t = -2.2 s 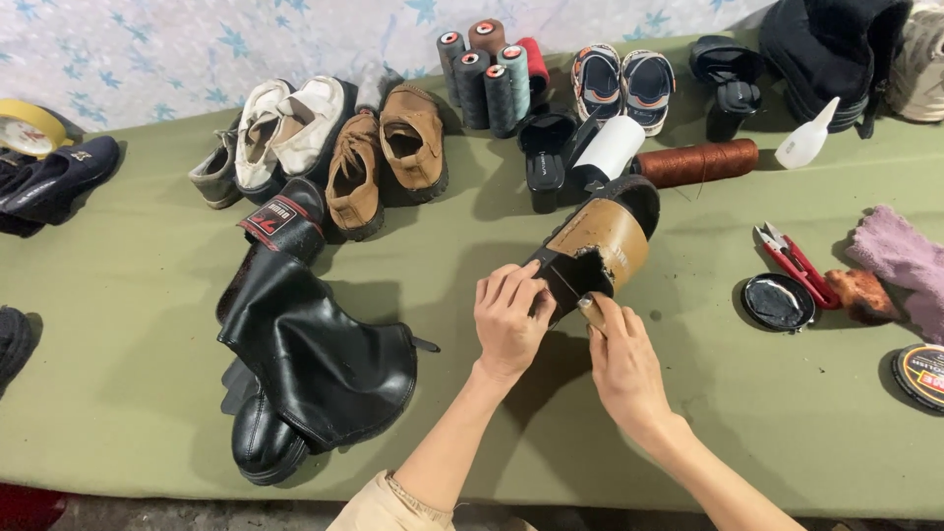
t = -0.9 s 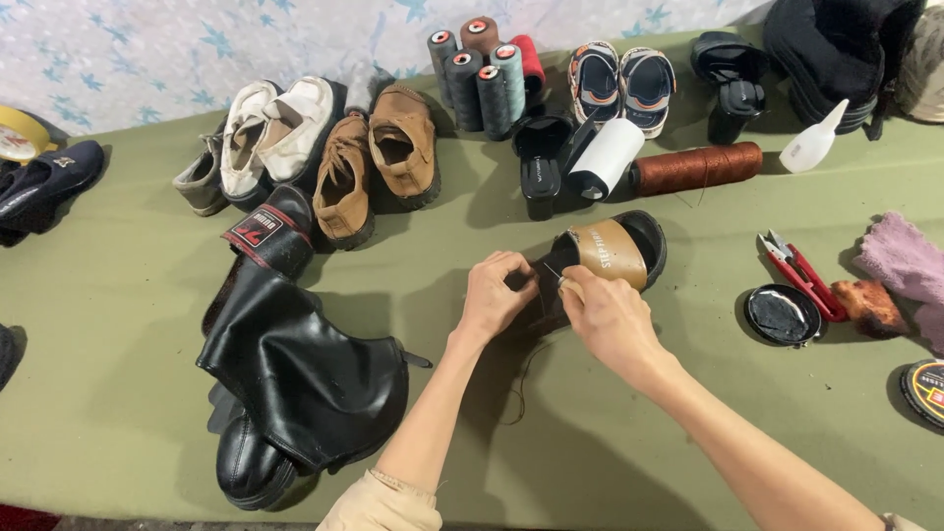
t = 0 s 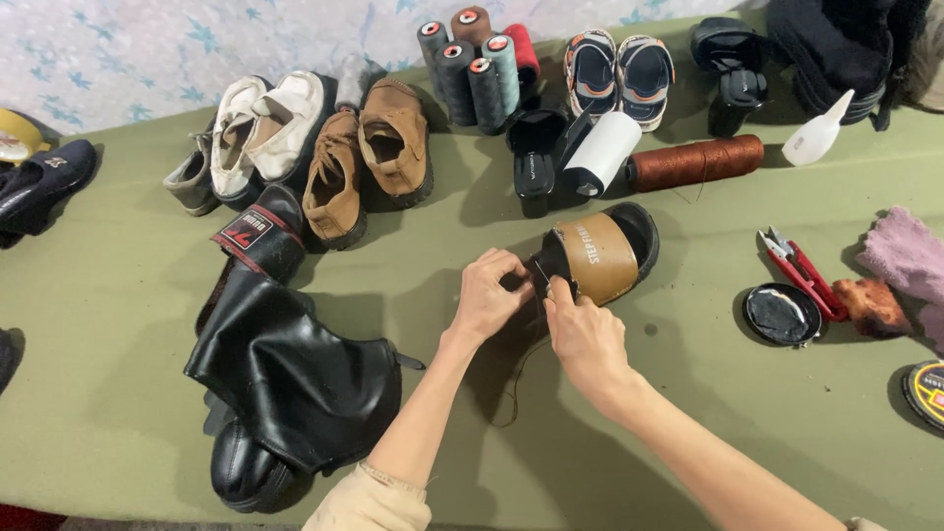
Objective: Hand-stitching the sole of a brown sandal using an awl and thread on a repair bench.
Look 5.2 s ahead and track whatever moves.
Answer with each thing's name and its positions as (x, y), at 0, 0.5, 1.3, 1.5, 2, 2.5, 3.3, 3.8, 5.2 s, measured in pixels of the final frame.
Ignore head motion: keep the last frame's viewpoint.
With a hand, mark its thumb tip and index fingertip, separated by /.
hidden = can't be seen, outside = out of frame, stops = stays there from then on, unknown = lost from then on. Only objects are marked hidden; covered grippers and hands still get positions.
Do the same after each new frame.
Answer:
brown sandal with black sole: (581, 265) (588, 273) (586, 280) stops
wooden-handled awl: (552, 289) (562, 310) (563, 320) (565, 323) (568, 330) (570, 330) (573, 331) (572, 324) (580, 316)
brown stitching thread: (515, 389) (499, 426) (507, 391) (490, 424) (498, 436) (512, 452) stops
left hand: (529, 284)/(524, 282) (528, 282)/(525, 285) (529, 270)/(529, 271) (535, 272)/(533, 273) (537, 337)/(543, 340) (530, 303)/(523, 275) (542, 300)/(533, 284) (545, 298)/(527, 279) (545, 294)/(524, 279)
right hand: (553, 306)/(558, 286) (562, 339)/(567, 297) (563, 352)/(567, 315) (564, 353)/(567, 318) (568, 359)/(572, 325) (575, 364)/(574, 322) (573, 363)/(590, 357) (575, 359)/(573, 351) (598, 332)/(583, 353)

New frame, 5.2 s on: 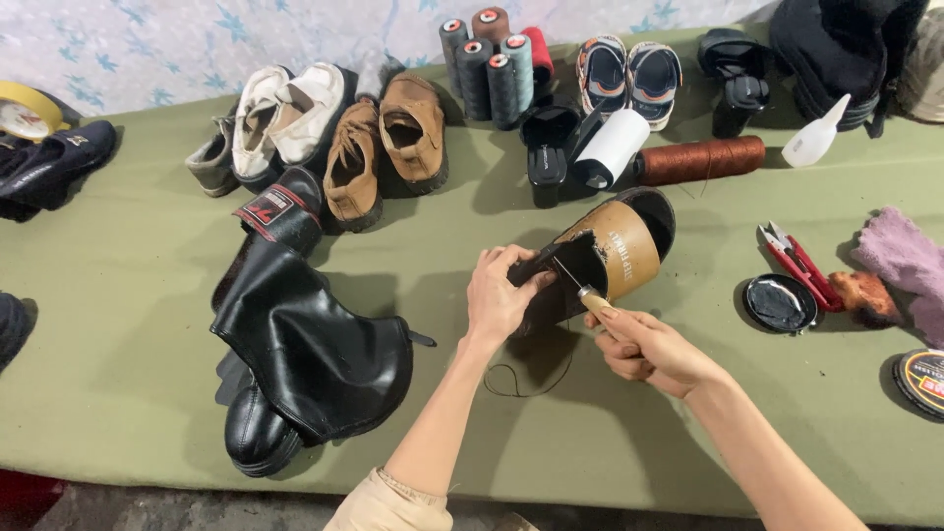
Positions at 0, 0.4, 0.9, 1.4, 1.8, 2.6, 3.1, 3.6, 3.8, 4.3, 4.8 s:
brown sandal with black sole: (592, 263) (590, 259) (592, 263) (592, 262) (596, 264) (557, 246) (597, 234) (586, 242) (584, 244) (581, 234) (574, 233)
wooden-handled awl: (588, 296) (580, 298) (580, 300) (581, 298) (582, 301) (609, 310) (649, 249) (573, 229) (574, 241) (568, 228) (561, 222)
left hand: (555, 275)/(535, 262) (555, 275)/(533, 264) (557, 277)/(536, 263) (556, 277)/(535, 261) (558, 279)/(537, 259) (530, 260)/(510, 255) (545, 267)/(538, 252) (545, 268)/(535, 254) (543, 265)/(533, 254) (538, 256)/(531, 257) (554, 263)/(531, 266)
right hand: (605, 311)/(591, 331) (586, 331)/(605, 339) (589, 323)/(579, 336) (600, 312)/(587, 321) (593, 326)/(586, 341) (632, 329)/(621, 342) (628, 263)/(632, 245) (578, 242)/(579, 239) (582, 254)/(578, 240) (573, 245)/(569, 228) (568, 238)/(568, 228)

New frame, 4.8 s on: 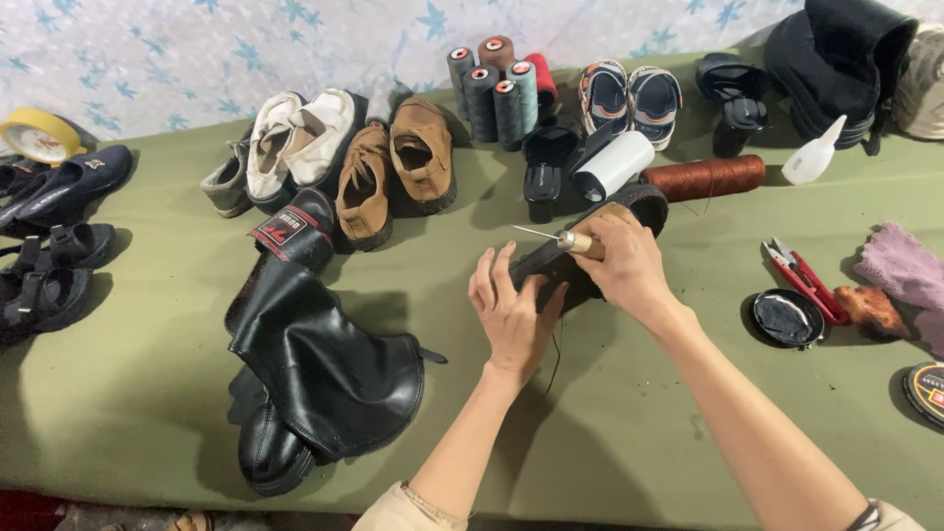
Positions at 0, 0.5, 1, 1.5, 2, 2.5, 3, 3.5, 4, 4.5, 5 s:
brown sandal with black sole: (583, 251) (585, 252) (583, 255) (589, 254) (581, 248) (579, 248) (584, 247) (590, 253) (600, 255) (597, 237) (618, 227)
wooden-handled awl: (569, 240) (575, 243) (564, 249) (573, 246) (572, 236) (569, 230) (566, 230) (584, 236) (641, 280) (620, 281) (683, 236)
brown stitching thread: (556, 361) (556, 361) (556, 361) (556, 361) (556, 361) (543, 362) (524, 364) stops
left hand: (563, 280)/(541, 284) (538, 277)/(530, 273) (535, 280)/(536, 268) (531, 278)/(528, 270) (569, 288)/(541, 298) (549, 291)/(542, 296) (515, 270)/(516, 269) (557, 291)/(527, 256) (550, 282)/(535, 262) (549, 280)/(530, 258) (587, 293)/(568, 266)
right hand: (576, 256)/(576, 246) (572, 257)/(571, 244) (569, 263)/(572, 243) (575, 264)/(573, 242) (574, 249)/(568, 232) (568, 243)/(568, 228) (568, 245)/(566, 231) (581, 249)/(578, 240) (616, 298)/(617, 292) (596, 304)/(591, 290) (640, 234)/(638, 234)

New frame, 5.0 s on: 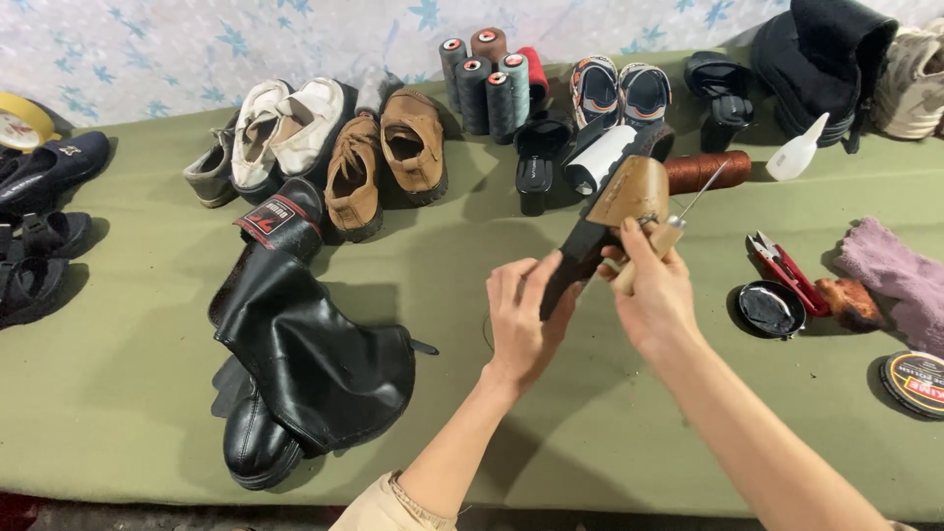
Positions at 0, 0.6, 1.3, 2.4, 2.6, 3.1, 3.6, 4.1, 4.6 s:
brown sandal with black sole: (608, 218) (647, 197) (642, 206) (624, 223) (627, 222) (639, 216) (609, 222) (553, 294) (550, 288)
wooden-handled awl: (671, 227) (707, 208) (708, 202) (685, 206) (693, 211) (714, 202) (664, 200) (552, 244) (616, 193)
brown stitching thread: (485, 330) (568, 267) (528, 328) (556, 337) (535, 336) (576, 374) (619, 414) (619, 414) (647, 284)
left hand: (577, 284)/(559, 256) (574, 284)/(562, 266) (559, 285)/(554, 290) (587, 342)/(579, 285) (563, 319)/(563, 317) (666, 439)/(635, 440) (564, 284)/(550, 219) (547, 313)/(537, 238) (548, 297)/(526, 233)
right hand: (629, 225)/(627, 226) (658, 204)/(663, 206) (660, 200)/(667, 203) (638, 204)/(642, 205) (648, 211)/(651, 212) (664, 205)/(669, 210) (623, 210)/(626, 210) (536, 271)/(557, 280) (596, 222)/(597, 230)

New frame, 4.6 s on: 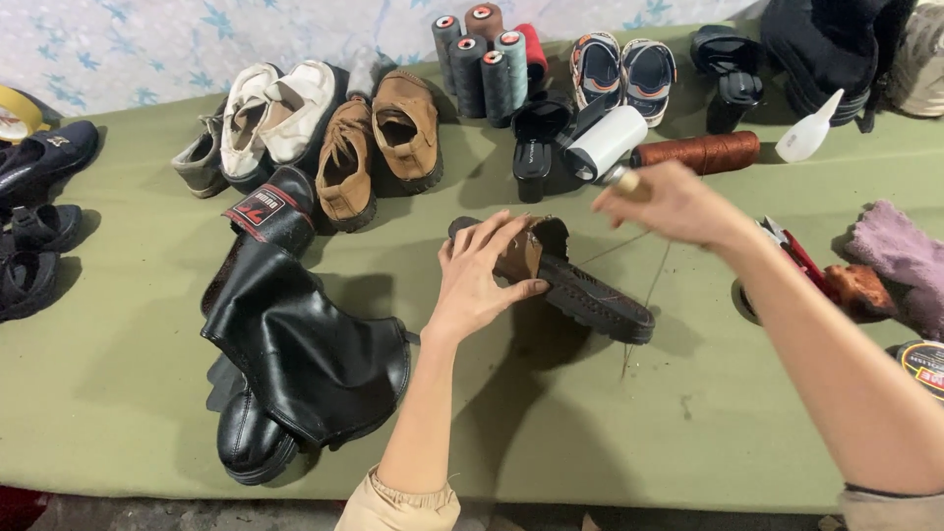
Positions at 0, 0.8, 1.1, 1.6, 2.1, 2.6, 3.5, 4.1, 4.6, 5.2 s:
brown sandal with black sole: (550, 277) (561, 247) (564, 245) (566, 248) (567, 249) (567, 251) stops
wooden-handled awl: (619, 177) (635, 265) (636, 279) (624, 287) (618, 285) (611, 283) (616, 291) (611, 298) (613, 303) (619, 303)
brown stitching thread: (652, 273) (655, 197) stops
left hand: (548, 286)/(525, 220) (558, 248)/(508, 214) (564, 247)/(509, 215) (568, 258)/(511, 220) (569, 260)/(510, 224) (569, 260)/(511, 225) (564, 286)/(567, 249) (567, 285)/(575, 260) stops
right hand: (598, 207)/(599, 215) (640, 292)/(638, 246) (653, 296)/(629, 269) (637, 305)/(626, 285) (632, 300)/(622, 277) (623, 304)/(618, 276) (631, 316)/(626, 288) (636, 339)/(621, 304) (618, 324)/(620, 303) (625, 322)/(622, 302)

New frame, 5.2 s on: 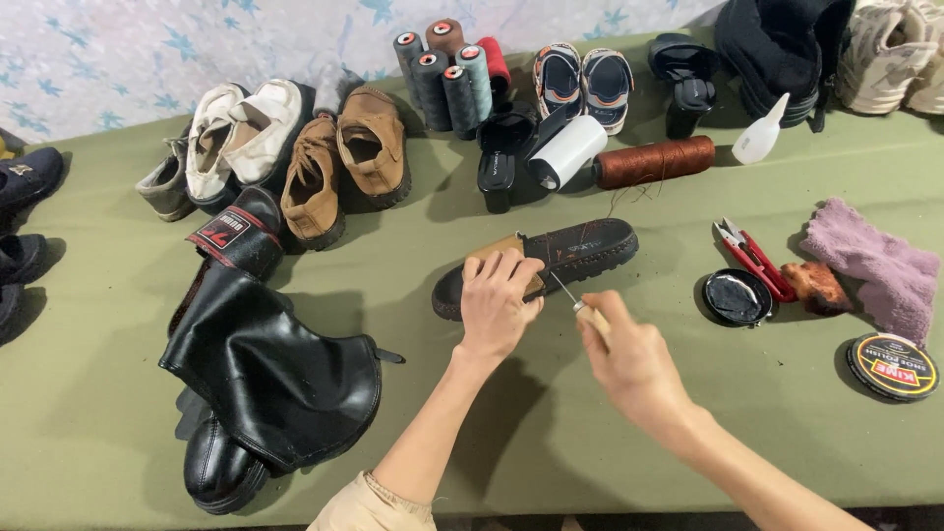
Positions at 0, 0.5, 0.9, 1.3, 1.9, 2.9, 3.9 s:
right hand: (589, 328)/(586, 309) (591, 311)/(582, 311) (582, 333)/(580, 308) (589, 309)/(580, 313) (588, 322)/(567, 328) (590, 323)/(565, 331) (576, 335)/(573, 346)

